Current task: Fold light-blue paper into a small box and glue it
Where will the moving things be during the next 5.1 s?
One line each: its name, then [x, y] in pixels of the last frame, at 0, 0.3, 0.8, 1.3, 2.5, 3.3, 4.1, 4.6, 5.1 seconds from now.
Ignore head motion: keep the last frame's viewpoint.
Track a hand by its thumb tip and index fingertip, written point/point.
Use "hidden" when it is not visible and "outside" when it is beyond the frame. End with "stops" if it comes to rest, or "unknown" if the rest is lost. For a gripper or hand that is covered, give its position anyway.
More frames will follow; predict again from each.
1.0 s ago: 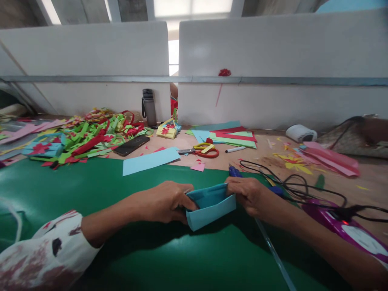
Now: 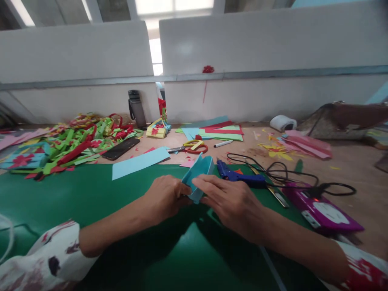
right hand: [209, 195]/[194, 188] [207, 196]/[205, 200] [203, 204]/[203, 200] [205, 201]/[207, 203] [206, 203]/[205, 206] [202, 191]/[200, 192] [204, 187]/[204, 196] [203, 189]/[203, 196] [212, 196]/[202, 199]

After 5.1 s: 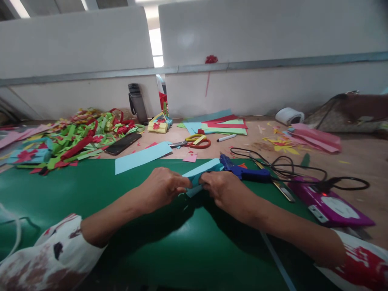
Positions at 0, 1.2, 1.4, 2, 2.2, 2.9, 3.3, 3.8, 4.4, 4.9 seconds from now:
light-blue paper box: [200, 176] [207, 167] [206, 167] [210, 168] [210, 169] [211, 169] [210, 168] [209, 171] [199, 175] [198, 179]
left hand: [184, 190]/[189, 195] [193, 181]/[193, 181] [194, 180]/[193, 181] [192, 183]/[194, 190] [191, 184]/[193, 190] [190, 186]/[197, 190] [192, 184]/[192, 191] [194, 177]/[197, 182] [188, 174]/[186, 184] [185, 197]/[188, 195]
right hand: [215, 191]/[206, 194] [203, 178]/[204, 184] [203, 179]/[204, 186] [204, 181]/[200, 186] [205, 180]/[199, 181] [210, 182]/[200, 187] [211, 181]/[202, 186] [209, 181]/[202, 186] [206, 188]/[208, 193] [204, 196]/[209, 202]

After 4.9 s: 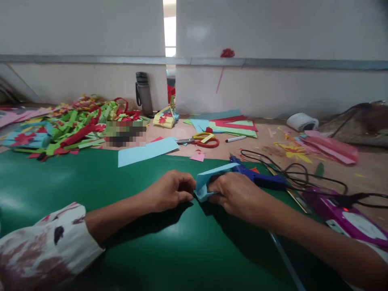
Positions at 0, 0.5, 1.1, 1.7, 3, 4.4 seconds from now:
light-blue paper box: [209, 180] [204, 186] [203, 188] [203, 186] [218, 168] [208, 178]
left hand: [194, 199]/[197, 197] [194, 202]/[194, 202] [197, 205]/[192, 204] [197, 202]/[196, 204] [193, 171]/[190, 178] [187, 176]/[181, 181]
right hand: [215, 199]/[221, 206] [212, 205]/[220, 208] [210, 207]/[213, 208] [208, 206]/[215, 206] [241, 172]/[242, 180] [238, 186]/[229, 173]

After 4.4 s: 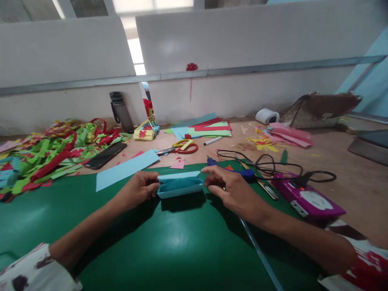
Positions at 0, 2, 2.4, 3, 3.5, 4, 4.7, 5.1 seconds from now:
light-blue paper box: [180, 184] [185, 152] stops
light-blue paper strip: [127, 169] [129, 166] [128, 165] [182, 200] [176, 194] [176, 190] [176, 196] [177, 196]
left hand: [165, 186]/[159, 192] [146, 170]/[148, 167] [134, 170]/[138, 173] [171, 221]/[174, 224] [156, 197]/[149, 211] [162, 195]/[169, 190] [178, 216]/[191, 203] [180, 217]/[189, 199]
right hand: [210, 186]/[201, 176] [189, 190]/[201, 213] [185, 188]/[192, 197] [206, 205]/[208, 218] [197, 190]/[205, 200] [196, 189]/[205, 200] [198, 193]/[206, 200] [200, 194]/[208, 201]

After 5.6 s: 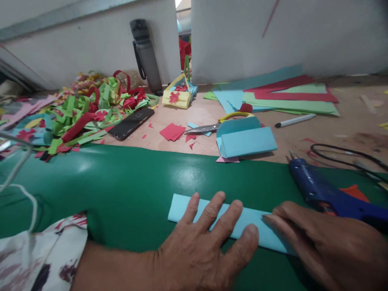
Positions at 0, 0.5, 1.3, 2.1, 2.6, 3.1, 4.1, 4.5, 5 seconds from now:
left hand: [236, 263]/[253, 231] [222, 259]/[253, 239] [222, 263]/[258, 246] [226, 273]/[254, 241] outside/[257, 244] [234, 276]/[252, 240] [241, 284]/[270, 259] [244, 285]/[265, 249] outside/[218, 227]
right hand: [272, 225]/[281, 238] [275, 217]/[284, 236] [301, 229]/[281, 213] [296, 227]/[291, 227] outside/[283, 261] [305, 285]/[304, 254] outside/[280, 250] outside/[274, 246] outside/[269, 243]

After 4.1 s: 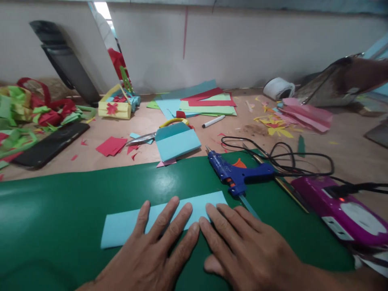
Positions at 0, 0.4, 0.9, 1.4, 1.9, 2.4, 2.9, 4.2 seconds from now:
light-blue paper strip: [168, 217] [169, 217] [174, 216] [170, 217] [177, 216] [168, 219] hidden [168, 215]
left hand: [182, 268]/[200, 234] [184, 267]/[198, 227] outside/[156, 227] outside/[144, 233] [150, 290]/[165, 237] [107, 287]/[126, 246] unknown
right hand: [207, 256]/[202, 223] [202, 256]/[200, 222] [205, 257]/[197, 222] [194, 256]/[190, 225] [213, 245]/[198, 225] [239, 252]/[230, 222] [235, 247]/[241, 228] [321, 202]/[289, 189]

